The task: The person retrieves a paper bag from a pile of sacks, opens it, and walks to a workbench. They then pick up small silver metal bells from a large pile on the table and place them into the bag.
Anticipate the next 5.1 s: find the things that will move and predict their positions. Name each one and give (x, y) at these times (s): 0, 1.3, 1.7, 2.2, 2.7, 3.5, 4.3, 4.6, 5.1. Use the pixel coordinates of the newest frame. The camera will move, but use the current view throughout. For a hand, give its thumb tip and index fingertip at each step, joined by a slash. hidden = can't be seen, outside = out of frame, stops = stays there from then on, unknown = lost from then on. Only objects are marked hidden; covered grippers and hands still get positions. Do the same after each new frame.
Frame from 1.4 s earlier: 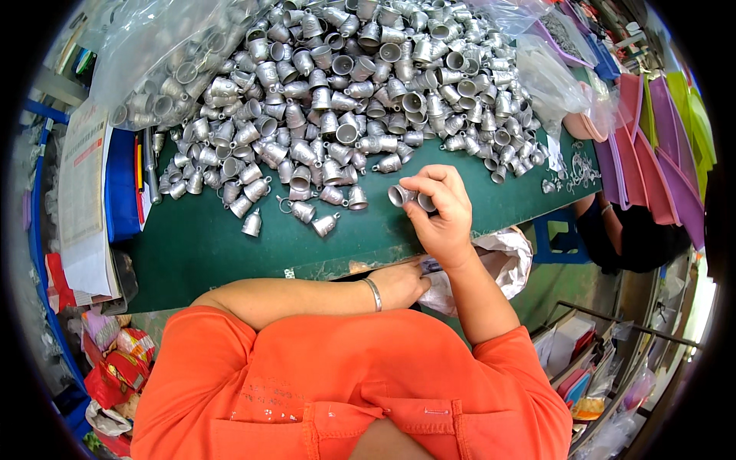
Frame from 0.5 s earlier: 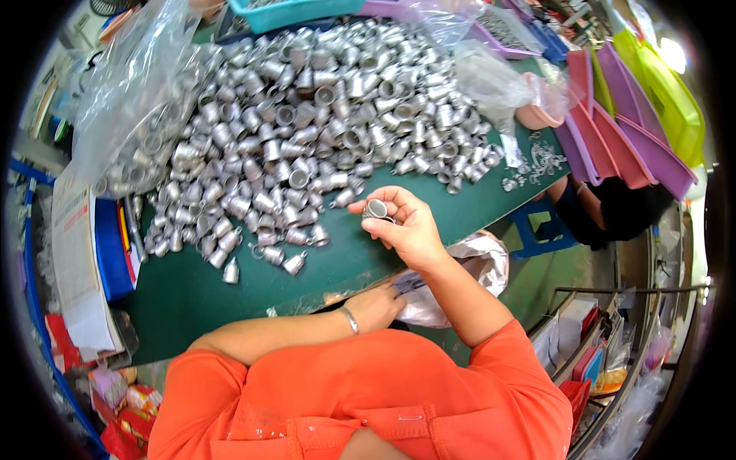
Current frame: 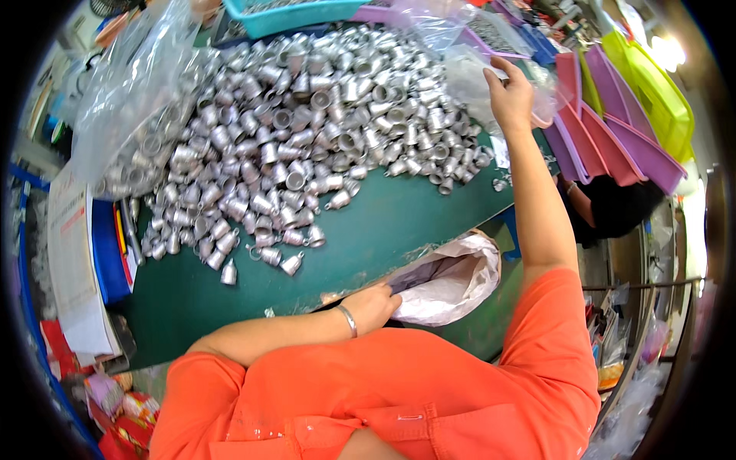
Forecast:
small silver bell: (339, 200) (354, 225) (380, 227) (378, 232) (447, 266) hidden hidden hidden hidden
small silver bell: hidden (380, 223) (392, 251) hidden hidden hidden hidden hidden hidden
small silver bell: (351, 186) (351, 186) (351, 186) (351, 186) (351, 186) (356, 219) hidden hidden hidden
small silver bell: hidden hidden hidden hidden hidden hidden hidden (337, 196) (400, 208)
right hand: (481, 74)/(489, 63) (364, 233)/(362, 215) (392, 233)/(367, 228) (383, 245)/(368, 222) (456, 276)/(441, 261) (367, 231)/(362, 212) (348, 206)/(342, 188) (338, 208)/(340, 186) (405, 203)/(388, 203)

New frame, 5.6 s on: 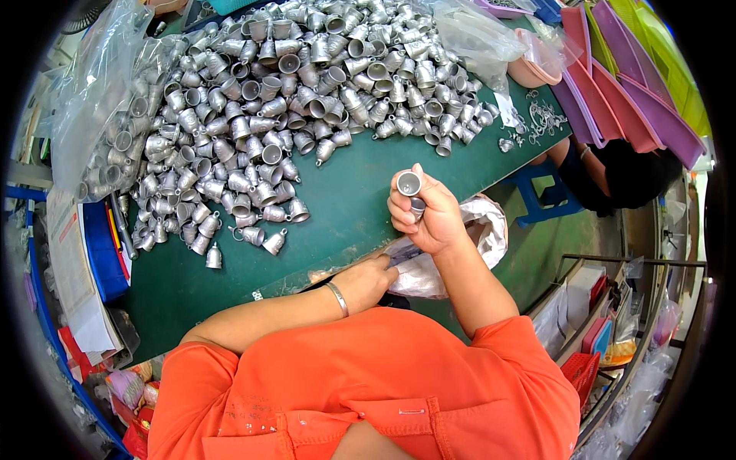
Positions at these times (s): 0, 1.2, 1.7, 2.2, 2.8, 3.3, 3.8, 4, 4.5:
white paper bag: (460, 251) (439, 258) (437, 259) (443, 258) (435, 258) (437, 260) (443, 264) stops
small silver bell: (408, 183) (433, 170) (445, 178) hidden hidden hidden hidden hidden hidden
small silver bell: (416, 208) hidden (454, 157) (454, 157) (440, 177) (425, 185) hidden hidden hidden
right hand: (421, 167)/(398, 184) (436, 182)/(440, 164) (451, 189)/(434, 161) (485, 220)/(469, 209) (434, 191)/(445, 164) (417, 203)/(430, 149) (451, 229)/(434, 219) (324, 235)/(300, 214) (334, 223)/(321, 211)

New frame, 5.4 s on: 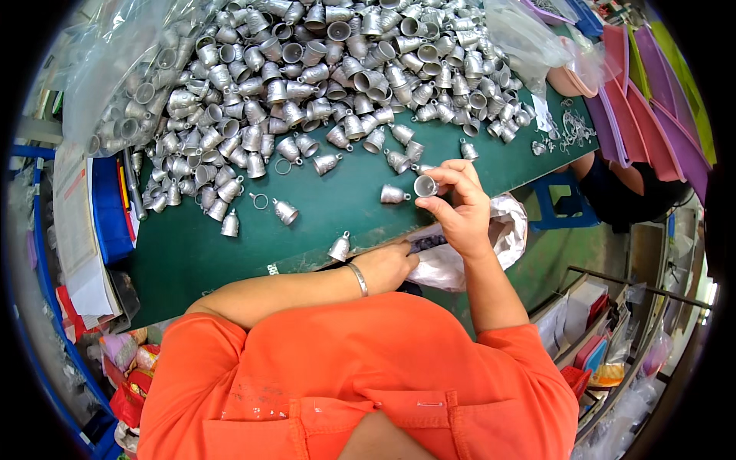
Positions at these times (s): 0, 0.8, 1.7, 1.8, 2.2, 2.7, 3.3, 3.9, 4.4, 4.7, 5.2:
small silver bell: (339, 247) (339, 247) (339, 247) (339, 247) (339, 247) (340, 249) (195, 197) hidden hidden hidden hidden
small silver bell: (468, 149) (468, 149) (468, 149) (468, 149) (468, 149) (471, 172) (475, 196) hidden hidden hidden hidden
small silver bell: (423, 169) (423, 169) (423, 169) (423, 169) (423, 169) (423, 169) (423, 169) (429, 176) (414, 170) (366, 186) (337, 180)
left hand: (402, 274)/(405, 266) (401, 274)/(404, 265) (408, 269)/(410, 263) (406, 269)/(412, 260) (419, 286)/(431, 263) (340, 263)/(339, 231) (371, 206)/(367, 185) unknown
right hand: (418, 203)/(429, 176) (430, 213)/(429, 184) (350, 4)/outside (441, 86)/(433, 76) (506, 171)/(494, 157) (465, 188)/(472, 165) (468, 215)/(478, 188) (431, 186)/(438, 165) (409, 185)/(418, 143) (369, 195)/(377, 136) (355, 189)/(355, 162)

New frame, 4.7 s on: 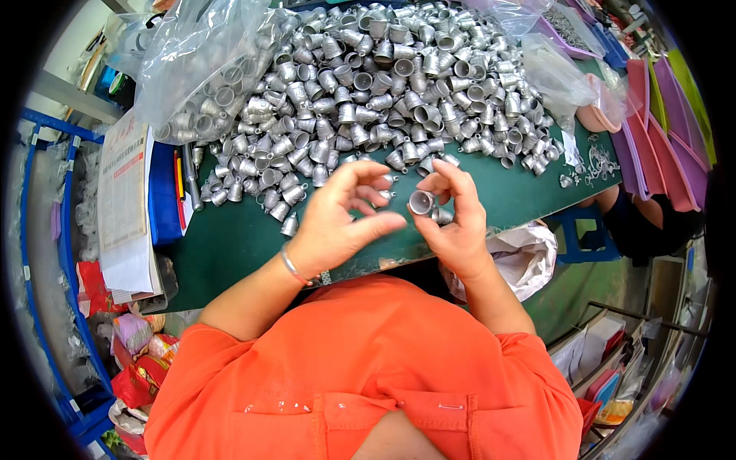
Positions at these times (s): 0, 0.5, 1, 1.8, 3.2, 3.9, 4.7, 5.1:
small silver bell: (344, 219) (344, 219) (344, 219) (344, 219) (344, 219) (333, 209) (346, 217) (339, 220)
small silver bell: (421, 202) (397, 196) (393, 210) (365, 213) (184, 93) hidden hidden hidden
small silver bell: (442, 215) hidden hidden (447, 223) (206, 50) hidden hidden hidden
small silver bell: (444, 185) (444, 185) (444, 185) (444, 185) (430, 195) (407, 208) (369, 211) (351, 200)
left hand: (393, 222)/(387, 172) (382, 200)/(384, 180) (390, 226)/(382, 185) (385, 214)/(387, 201) (224, 62)/(189, 41) (362, 202)/(362, 192) (366, 217)/(368, 183) (338, 184)/(354, 171)
right hand: (420, 211)/(434, 162) (410, 205)/(410, 182) (402, 222)/(409, 211) (440, 236)/(442, 210) (440, 206)/(432, 186) (415, 213)/(403, 195) (385, 241)/(382, 226) (451, 191)/(464, 174)

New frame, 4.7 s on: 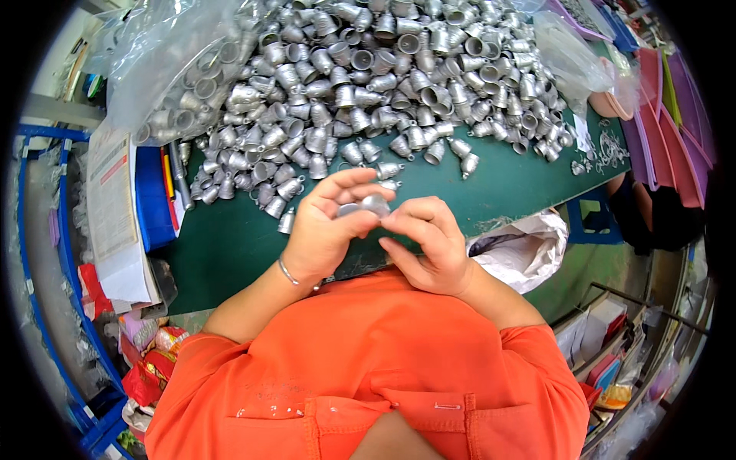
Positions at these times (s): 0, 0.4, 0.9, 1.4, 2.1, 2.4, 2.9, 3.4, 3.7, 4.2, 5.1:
small silver bell: (348, 212) (340, 215) (339, 215) (363, 227) (348, 225) hidden hidden hidden hidden hidden hidden
small silver bell: (374, 207) (354, 195) (358, 203) (381, 218) (364, 217) hidden hidden hidden hidden hidden hidden
small silver bell: (469, 164) (471, 168) (444, 191) (412, 214) (376, 196) (358, 218) (371, 208) hidden hidden hidden hidden
small silver bell: (460, 147) (460, 147) (460, 147) (460, 147) (448, 167) (426, 183) (407, 206) (359, 191) (352, 195) (370, 199) hidden
small silver bell: (435, 152) (435, 152) (435, 152) (435, 152) (435, 152) (435, 152) (435, 152) (433, 156) (439, 176) (402, 190) (348, 197)
small silver bell: (401, 146) (401, 146) (401, 146) (401, 146) (401, 146) (401, 146) (401, 146) (401, 146) (401, 146) (401, 146) (414, 175)
left hand: (371, 215)/(371, 175) (338, 178)/(356, 162) (375, 203)/(376, 198) (405, 234)/(402, 205) (348, 181)/(375, 186) (358, 186)/(359, 198) (403, 228)/(401, 190) (348, 183)/(367, 180) (368, 191)/(371, 185) (399, 219)/(390, 189) (366, 202)/(364, 190)
right hand: (392, 239)/(389, 226) (460, 178)/(474, 160) (431, 211)/(457, 166) (413, 211)/(415, 220) (447, 180)/(456, 148) (422, 196)/(441, 147) (430, 182)/(402, 210) (442, 165)/(441, 145) (439, 190)/(440, 163) (427, 173)/(410, 193) (423, 175)/(414, 154)

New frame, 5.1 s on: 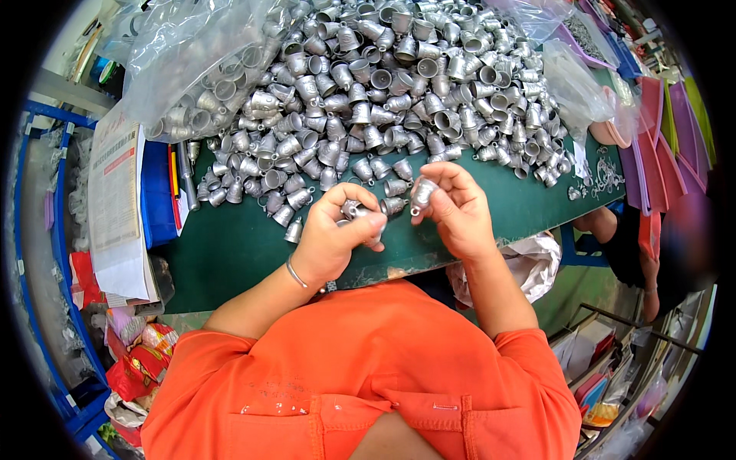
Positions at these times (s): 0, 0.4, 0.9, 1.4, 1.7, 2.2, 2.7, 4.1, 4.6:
small silver bell: (422, 195) (393, 228) (356, 200) (346, 201) (356, 204) (333, 197) (344, 196) hidden hidden
small silver bell: (403, 169) (403, 169) (406, 169) (441, 173) (461, 125) outside hidden hidden hidden
small silver bell: hidden hidden hidden hidden hidden hidden (413, 166) (343, 187) (339, 176)
small silver bell: (396, 187) (396, 187) (396, 187) (396, 187) (396, 187) (396, 187) (396, 187) (415, 202) (422, 206)
left hand: (375, 218)/(373, 206) (396, 245)/(396, 204) (329, 196)/(355, 178) (343, 198)/(350, 187) (358, 208)/(359, 190) (333, 199)/(335, 183) (343, 198)/(347, 182) (317, 204)/(336, 168) (320, 199)/(332, 159)
right hand: (431, 196)/(423, 175) (406, 202)/(403, 225) (413, 181)/(414, 162) (462, 167)/(434, 157) (483, 111)/(446, 121) outside (411, 177)/(417, 152) (430, 204)/(415, 179) (437, 188)/(418, 202)

